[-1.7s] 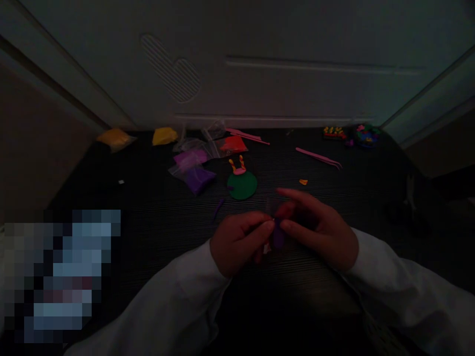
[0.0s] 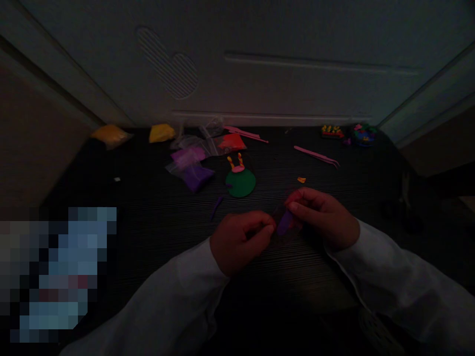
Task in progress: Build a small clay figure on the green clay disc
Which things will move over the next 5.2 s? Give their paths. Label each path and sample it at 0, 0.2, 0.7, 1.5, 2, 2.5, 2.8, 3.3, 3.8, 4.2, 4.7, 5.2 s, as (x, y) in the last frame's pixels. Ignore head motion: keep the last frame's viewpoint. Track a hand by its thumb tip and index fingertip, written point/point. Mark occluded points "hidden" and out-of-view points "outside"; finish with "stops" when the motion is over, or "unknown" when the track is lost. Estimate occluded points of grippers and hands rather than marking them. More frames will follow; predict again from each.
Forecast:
clear plastic protractor: (284, 219) (283, 218) (283, 218) (286, 205) stops
small piece of purple clay: (285, 222) (285, 223) (285, 223) (288, 214) (287, 213) (287, 214) (287, 213) (287, 213) (286, 215) stops
left hand: (273, 231)/(279, 234) (272, 231)/(278, 235) (273, 232)/(278, 234) (272, 230)/(269, 243) stops
right hand: (291, 207)/(287, 207) (291, 209)/(287, 206) (291, 208)/(286, 207) (297, 197)/(290, 196) (296, 198)/(288, 197) (294, 199)/(287, 198) (298, 197)/(288, 198) (294, 204)/(289, 199) (295, 206)/(288, 197) (296, 205)/(287, 196) (292, 214)/(286, 195) (293, 211)/(285, 192)

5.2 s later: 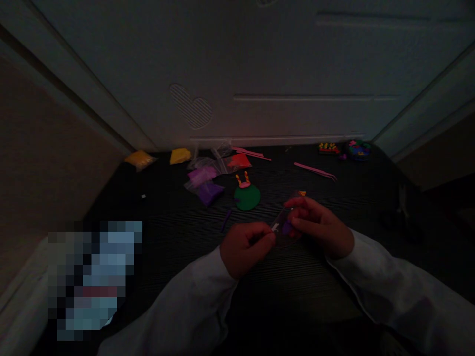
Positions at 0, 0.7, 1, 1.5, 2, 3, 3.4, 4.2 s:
clear plastic protractor: (285, 216) (285, 215) (285, 214) (286, 212) (285, 208) (261, 194) (281, 194) (292, 226)
small piece of purple clay: (286, 227) (285, 229) (283, 230) (282, 229) (280, 228) hidden hidden (276, 231)
left hand: (277, 237)/(274, 249) (275, 238)/(273, 250) (275, 238)/(274, 249) (276, 237)/(277, 247) (277, 234)/(278, 244) (256, 214)/(259, 220) (271, 223)/(277, 226) (269, 221)/(274, 208)
right hand: (294, 222)/(287, 205) (291, 229)/(286, 203) (290, 232)/(285, 200) (289, 239)/(289, 190) (287, 237)/(290, 206) (287, 234)/(281, 224) (297, 225)/(286, 218) (309, 247)/(308, 236)

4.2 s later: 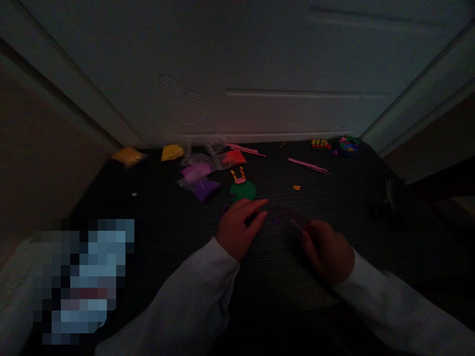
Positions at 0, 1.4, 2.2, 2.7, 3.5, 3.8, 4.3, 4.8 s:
clear plastic protractor: (288, 219) (284, 218) (280, 218) (278, 219) (288, 214) (290, 215) (291, 217) (298, 205)
left hand: (265, 215)/(270, 202) (269, 210)/(273, 207) (267, 211)/(272, 206) (264, 210)/(269, 204) (264, 208)/(266, 206) (269, 211)/(273, 205) (277, 216)/(281, 206) (274, 216)/(272, 211)
right hand: (304, 238)/(303, 228) (298, 235)/(296, 227) (293, 234)/(291, 229) (294, 237)/(291, 231) (304, 233)/(300, 224) (308, 229)/(303, 221) (307, 220)/(301, 218) (312, 214)/(307, 207)

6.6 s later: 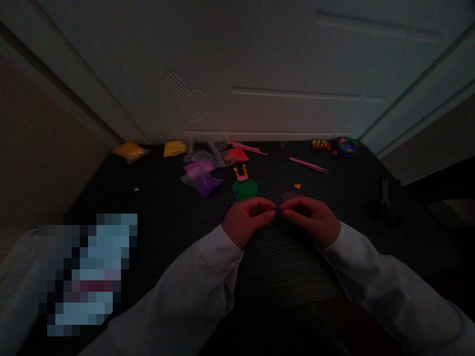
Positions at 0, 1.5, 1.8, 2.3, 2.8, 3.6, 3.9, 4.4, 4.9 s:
small piece of purple clay: (278, 210) (279, 210) (280, 210) (280, 210) (280, 211) (281, 212) (281, 212) (281, 211) (279, 187)
left hand: (276, 214)/(277, 208) (279, 215)/(280, 210) (278, 215)/(279, 209) (278, 215)/(279, 209) (278, 216)/(280, 210) (278, 217)/(280, 212) (278, 217)/(280, 211) (278, 216)/(281, 214) (264, 212)/(267, 205)
right hand: (285, 215)/(281, 210) (283, 219)/(281, 209) (285, 217)/(282, 208) (285, 217)/(282, 208) (286, 219)/(282, 210) (287, 220)/(283, 213) (287, 219)/(283, 212) (287, 221)/(283, 212) (283, 192)/(279, 185)

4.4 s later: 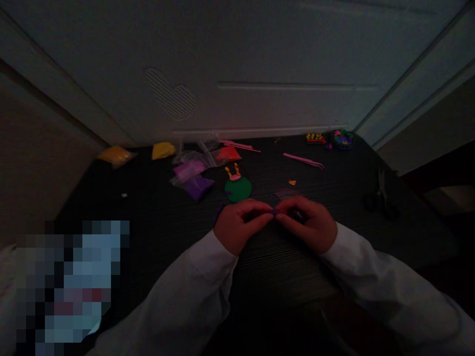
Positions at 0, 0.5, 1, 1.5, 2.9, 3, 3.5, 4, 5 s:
small piece of purple clay: (274, 211) (271, 186) (249, 181) (251, 181) hidden hidden hidden hidden hidden
left hand: (272, 216)/(275, 213) (257, 213)/(261, 204) (236, 195)/(238, 183) (239, 184)/(232, 154) (237, 187)/(242, 158) stops
right hand: (280, 221)/(276, 211) (275, 191)/(271, 184) (255, 185)/(252, 180) (256, 182)/(253, 179) (252, 186)/(251, 183) stops

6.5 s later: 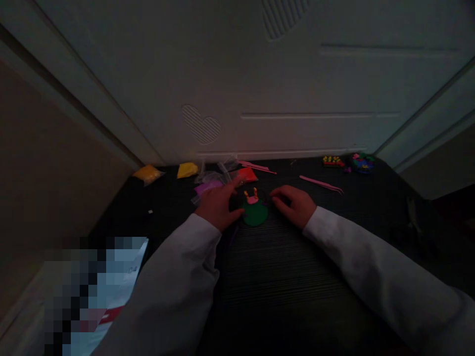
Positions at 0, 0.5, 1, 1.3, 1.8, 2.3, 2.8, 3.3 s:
left hand: (243, 210)/(242, 179) (240, 208)/(243, 199) (243, 204)/(243, 199) (243, 206)/(244, 201) (243, 206)/(244, 201) (246, 206)/(249, 203) (246, 209)/(248, 206) (245, 207)/(246, 206)
right hand: (275, 201)/(270, 197) (269, 203)/(265, 199) (263, 224)/(256, 213) (263, 224)/(256, 214) (262, 229)/(251, 216) (259, 230)/(252, 218) (261, 229)/(252, 219) (260, 213)/(258, 178)

